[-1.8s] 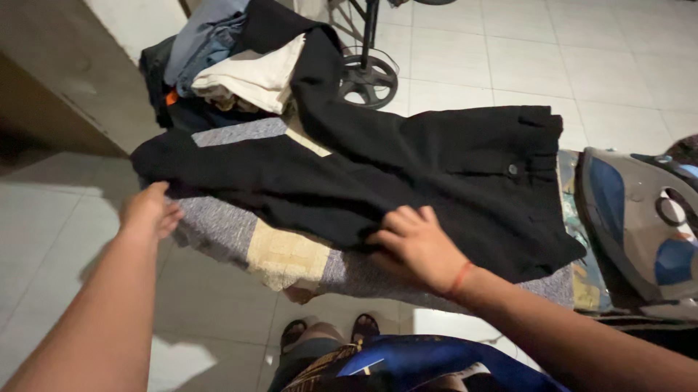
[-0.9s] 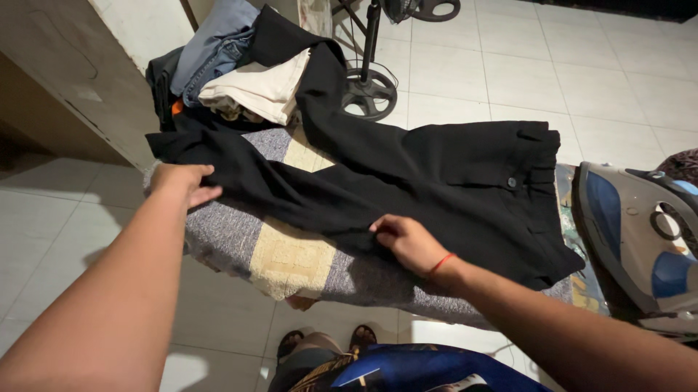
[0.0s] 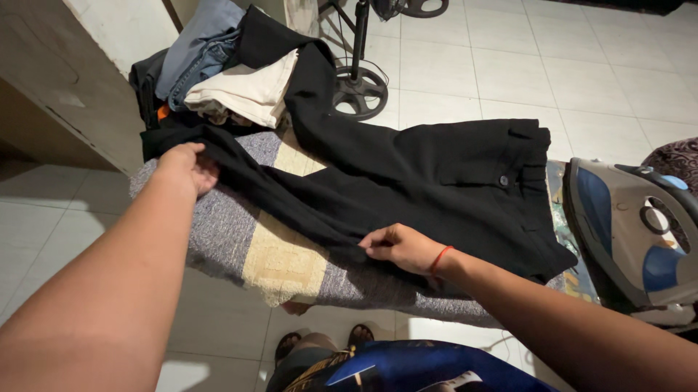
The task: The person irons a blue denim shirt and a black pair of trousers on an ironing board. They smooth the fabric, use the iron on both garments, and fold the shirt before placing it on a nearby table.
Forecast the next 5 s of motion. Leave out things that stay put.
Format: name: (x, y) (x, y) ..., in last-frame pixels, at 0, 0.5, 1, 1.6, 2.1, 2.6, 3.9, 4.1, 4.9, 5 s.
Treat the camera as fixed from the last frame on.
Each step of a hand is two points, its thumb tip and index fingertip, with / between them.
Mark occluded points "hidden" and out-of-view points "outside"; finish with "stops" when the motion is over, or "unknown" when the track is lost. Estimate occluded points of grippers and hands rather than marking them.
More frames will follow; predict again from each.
black trousers: (376, 194) (377, 192) (374, 192) (370, 195) (367, 195) (369, 214) (376, 188) (371, 186) stops
left hand: (203, 142)/(205, 147) (210, 157)/(206, 157) (214, 164)/(207, 174) (148, 210)/(166, 196) (123, 221)/(151, 212) (110, 211)/(121, 191) (147, 206)/(137, 214) (112, 193)/(108, 203) (132, 237)/(117, 240) (142, 214)/(124, 205)
right hand: (367, 251)/(362, 252) (369, 250)/(362, 251) (364, 255)/(357, 253) (371, 249)/(367, 251) (363, 262)/(358, 260) (305, 191)/(293, 174) (318, 245)/(321, 238) (317, 245)/(315, 233) (315, 268)/(309, 259) (315, 270)/(311, 262)

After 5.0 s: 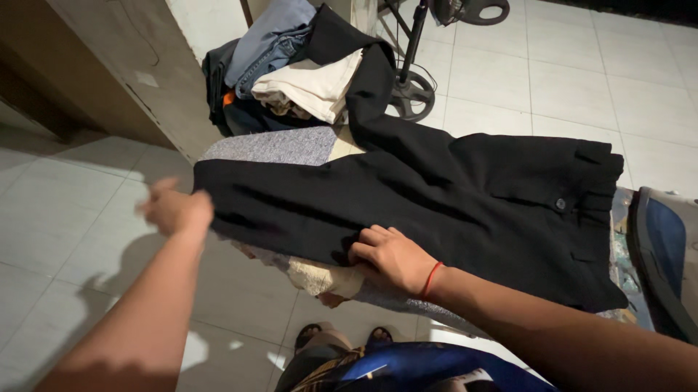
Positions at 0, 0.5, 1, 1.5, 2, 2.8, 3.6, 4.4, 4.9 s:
black trousers: (417, 196) (415, 197) (421, 197) (427, 204) (426, 207) (428, 200) (423, 195) stops
blue and grey steam iron: (666, 253) (666, 253) (666, 253) (666, 253) (666, 253) (666, 253) outside (484, 228) (476, 220)
left hand: (197, 193)/(183, 183) (259, 155)/(252, 144) (263, 188)/(272, 134) (297, 258)/(314, 241) (360, 239)/(360, 225) (367, 230)/(365, 189) (349, 225)/(351, 187) (339, 218)/(339, 181) (336, 210)/(334, 174)
right hand: (360, 271)/(357, 263) (364, 273)/(356, 265) (526, 261)/(539, 232) (573, 245)/(592, 249) (481, 244)/(489, 215) (607, 254)/(630, 247) outside (445, 202)/(482, 211) (438, 195)/(477, 202)

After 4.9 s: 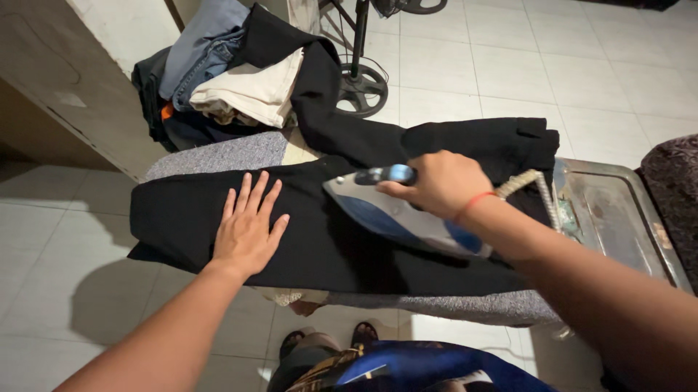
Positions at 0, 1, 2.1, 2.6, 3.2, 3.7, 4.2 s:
blue and grey steam iron: (412, 213) (451, 244) (465, 245) (437, 238) (384, 222) (388, 217) (441, 256)
left hand: (285, 219)/(278, 181) (283, 218)/(275, 182) (288, 220)/(278, 183) (267, 220)/(264, 193) (264, 221)/(251, 187) (277, 220)/(257, 184) (275, 222)/(256, 186)
right hand: (382, 190)/(422, 192) (425, 225)/(466, 230) (443, 226)/(479, 227) (414, 225)/(452, 221) (352, 193)/(391, 204) (357, 188)/(395, 199) (421, 250)/(440, 236)

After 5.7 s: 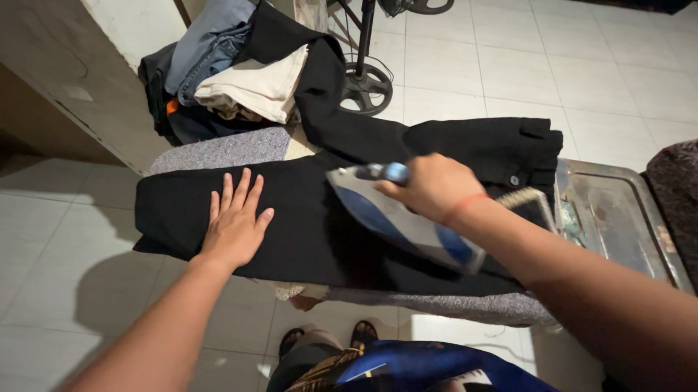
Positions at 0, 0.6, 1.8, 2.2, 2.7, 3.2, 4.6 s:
black trousers: (327, 196) (327, 196) (327, 196) (327, 196) (327, 196) (327, 196) (378, 189)
blue and grey steam iron: (408, 216) (480, 226) (391, 205) (384, 209) (421, 261) (407, 227) (646, 255)
left hand: (271, 211)/(259, 175) (270, 211)/(259, 175) (273, 216)/(258, 182) (261, 211)/(239, 177) (263, 212)/(241, 176) (264, 211)/(242, 176) (310, 172)/(302, 157)
right hand: (381, 189)/(419, 201) (454, 205)/(486, 212) (358, 184)/(396, 191) (352, 183)/(391, 191) (386, 237)/(428, 244) (378, 210)/(411, 210) (646, 205)/(680, 249)

